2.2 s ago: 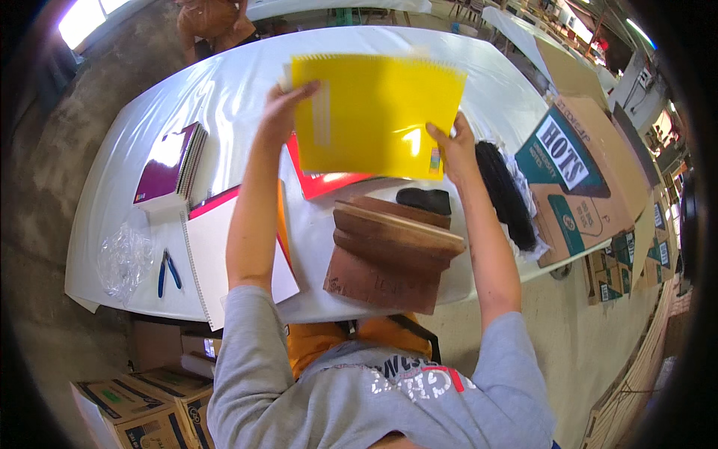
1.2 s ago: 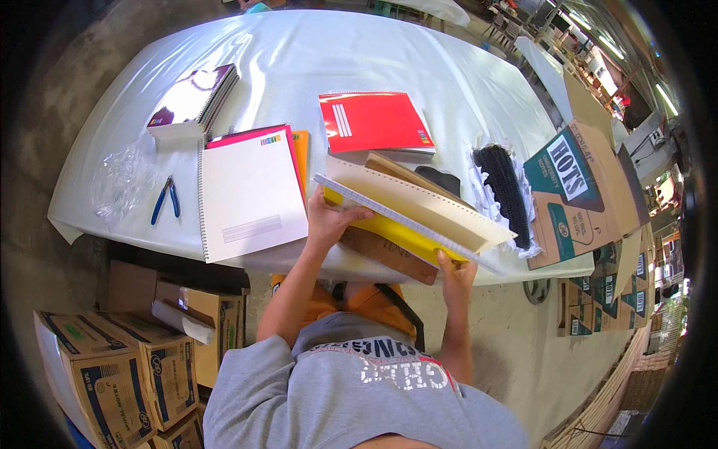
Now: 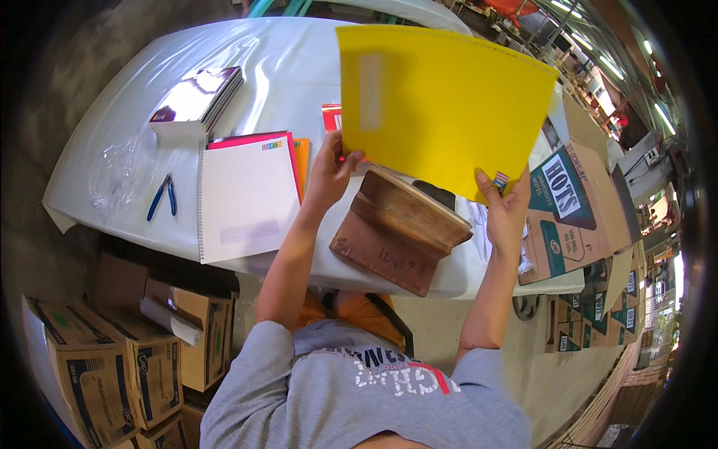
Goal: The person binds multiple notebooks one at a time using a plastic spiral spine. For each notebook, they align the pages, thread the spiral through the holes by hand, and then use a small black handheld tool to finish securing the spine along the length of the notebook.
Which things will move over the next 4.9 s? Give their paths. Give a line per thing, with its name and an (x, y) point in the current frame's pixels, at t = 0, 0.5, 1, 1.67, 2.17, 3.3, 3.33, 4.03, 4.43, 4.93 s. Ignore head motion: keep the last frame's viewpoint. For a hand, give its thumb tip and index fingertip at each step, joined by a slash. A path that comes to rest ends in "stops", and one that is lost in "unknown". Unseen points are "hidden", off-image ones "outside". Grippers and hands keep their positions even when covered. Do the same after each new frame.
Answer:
yellow notebook: (438, 110) (406, 119) (419, 178) (419, 185) (411, 197) (427, 184) (427, 185) (421, 186) (418, 192) (423, 187)
brown wooden stand: (398, 231) (401, 234) (383, 237) (408, 241) stops
black spiral coil: hidden hidden hidden hidden hidden hidden hidden (550, 230) (557, 242) (521, 246)
left hand: (361, 154)/(355, 137) (350, 174)/(342, 156) (329, 202)/(328, 181) (365, 125)/(358, 128) (367, 175)/(343, 153) (501, 241)/(485, 213) (502, 242)/(486, 215) (492, 245)/(482, 216) (486, 253)/(472, 228) (488, 247)/(476, 223)
right hand: (480, 174)/(500, 152) (456, 180)/(471, 156) (453, 215)/(465, 197) (451, 228)/(463, 211) (471, 247)/(470, 231) (477, 199)/(480, 196) (476, 198)/(479, 195) (548, 229)/(553, 205) (564, 246)/(569, 233) (510, 246)/(509, 228)

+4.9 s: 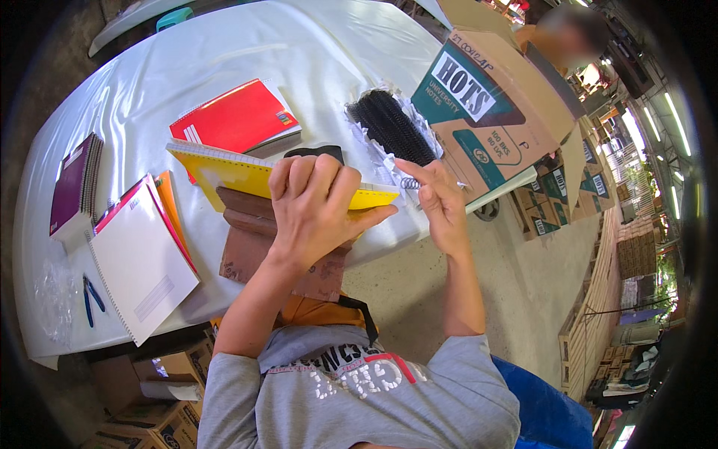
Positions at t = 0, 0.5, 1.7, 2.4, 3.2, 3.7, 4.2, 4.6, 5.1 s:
yellow notebook: (264, 177) (262, 177) (274, 209) (227, 188) (275, 222) (285, 214) (273, 203) (270, 206) (277, 205)
black handheld tool: (314, 153) (314, 153) (314, 153) (414, 232) (338, 217) (322, 193) (341, 161) (330, 185) (287, 154)
black spiral coil: (426, 184) (416, 193) (390, 247) (387, 267) (395, 283) (406, 266) (369, 222) (348, 228) (345, 210)
left hand: (381, 204)/(348, 186) (385, 210)/(348, 191) (302, 238)/(272, 202) (352, 250)/(305, 213) (324, 238)/(287, 198) (341, 250)/(292, 167) (303, 214)/(255, 172) (279, 203)/(229, 156) (270, 187)/(218, 148)
right hand: (411, 190)/(401, 168) (403, 200)/(402, 181) (360, 173)/(338, 142) (387, 231)/(384, 229) (351, 230)/(346, 211) (337, 197)/(335, 184) (339, 168)/(331, 157) (315, 182)/(300, 175) (292, 158)/(280, 145)

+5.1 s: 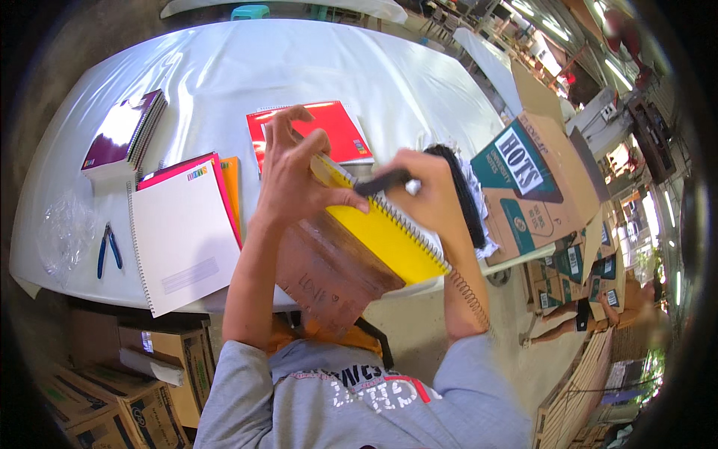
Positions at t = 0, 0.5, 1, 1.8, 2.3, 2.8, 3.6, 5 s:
yellow notebook: (368, 224) (370, 210) (359, 216) (360, 215) (354, 216) (347, 218) (320, 169) (285, 267)
black handheld tool: (383, 183) (385, 145) (399, 146) (360, 127) (318, 138) (379, 175) (388, 182) (388, 182)
black spiral coil: (426, 245) (418, 211) (394, 216) (390, 215) (372, 206) (360, 213) (221, 178) (169, 223)
left hand: (365, 207)/(326, 156) (360, 189)/(320, 120) (346, 190)/(292, 116) (337, 179)/(293, 130) (329, 180)/(287, 133) (297, 152)/(279, 142) (242, 66)/(246, 59) (138, 219)/(154, 184)
right hand: (391, 188)/(384, 174) (383, 155)/(374, 141) (377, 160)/(371, 144) (355, 145)/(346, 126) (327, 158)/(320, 144) (396, 199)/(393, 186) (392, 161)/(377, 133) (369, 278)/(348, 246)

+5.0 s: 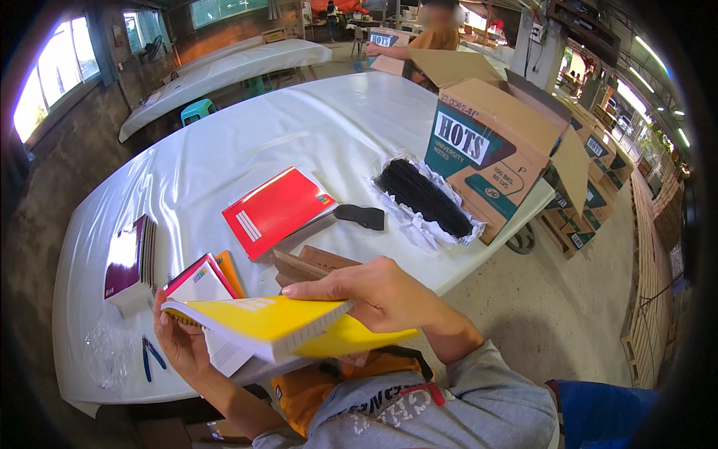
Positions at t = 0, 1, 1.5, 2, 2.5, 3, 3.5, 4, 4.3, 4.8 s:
yellow notebook: (280, 323) (255, 366) (242, 370) (211, 331) stops
red notebook: (278, 211) (278, 211) (278, 211) (278, 211) (278, 211) (278, 211) (286, 206) (291, 189) (268, 152) (267, 165)
brown wooden stand: (314, 269) (314, 269) (314, 269) (314, 269) (321, 303) (342, 288) stops
black spiral coil: (185, 318) (175, 380) (206, 404) (176, 354) stops
left hand: (161, 321)/(164, 293) (156, 364)/(154, 348) (148, 397)/(145, 384) (174, 401)/(161, 389) (357, 358)/(339, 327) (319, 285)/(285, 258) (265, 219)/(240, 223) (259, 208)/(238, 210) (233, 180)/(219, 176) (254, 191)/(238, 203)
right hand: (329, 308)/(298, 291) (278, 340)/(226, 337) (236, 354)/(200, 341) (258, 323)/(243, 331) (356, 297)/(356, 268) (338, 188)/(334, 184) (319, 184)/(327, 190) (330, 170)/(330, 164) (316, 156)/(315, 141) (308, 166)/(313, 156)

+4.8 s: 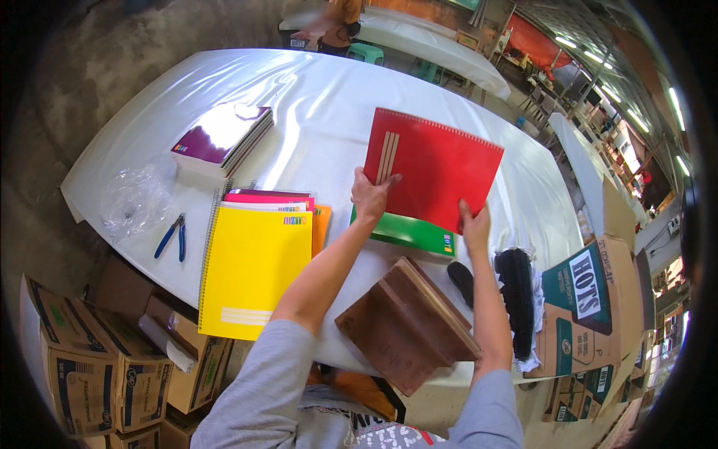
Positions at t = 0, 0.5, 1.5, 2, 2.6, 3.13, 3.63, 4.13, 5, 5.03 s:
red notebook: (432, 168) (469, 221) (461, 261) (465, 286) (475, 315) (460, 303) (469, 325) (434, 289) stops
left hand: (398, 177)/(372, 173) (404, 218)/(380, 200) (377, 218)/(390, 226) (370, 192)/(390, 190) (408, 238)/(409, 232) (379, 259)/(387, 257) (454, 302)/(432, 249) (502, 354)/(500, 329) stops
right hand: (462, 199)/(469, 191) (527, 258)/(539, 236) (497, 300)/(502, 297) (510, 316)/(520, 304) (510, 356)/(528, 319) (463, 337)/(480, 325) (529, 316)/(532, 310) (520, 287)/(521, 283) (529, 353)/(530, 340) (529, 353)/(531, 341)

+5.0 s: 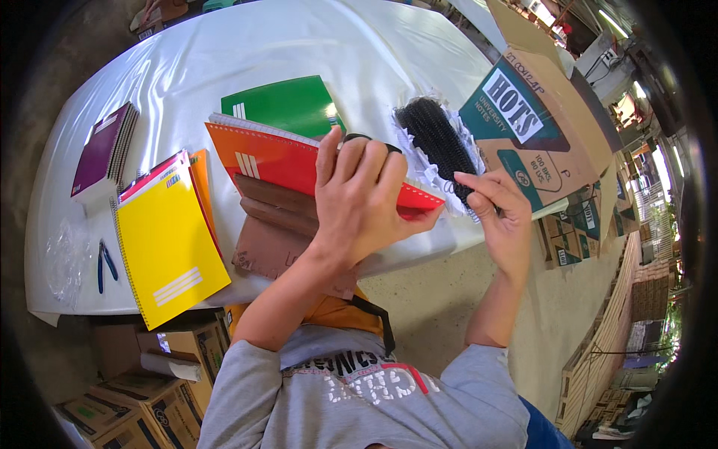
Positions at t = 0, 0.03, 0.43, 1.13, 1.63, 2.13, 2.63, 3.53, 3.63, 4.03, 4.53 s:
black spiral coil: (485, 202) (486, 203) (477, 199) (467, 202) (477, 200) (463, 200) (466, 200) (457, 200) (454, 199) (450, 206) (451, 210)
left hand: (431, 201)/(395, 175) (432, 202)/(398, 177) (436, 208)/(405, 179) (444, 222)/(405, 186) (435, 209)/(409, 179) (434, 206)/(419, 172) (425, 206)/(426, 177) (401, 213)/(428, 199) (403, 211)/(433, 194) (413, 205)/(418, 192) (425, 210)/(426, 203)
right hand: (469, 196)/(461, 179) (469, 196)/(462, 179) (462, 204)/(462, 188) (469, 198)/(457, 183) (473, 207)/(463, 181) (469, 209)/(458, 191) (465, 210)/(456, 182) (462, 210)/(453, 189) (461, 212)/(451, 190) (462, 214)/(449, 193) (466, 219)/(450, 197)

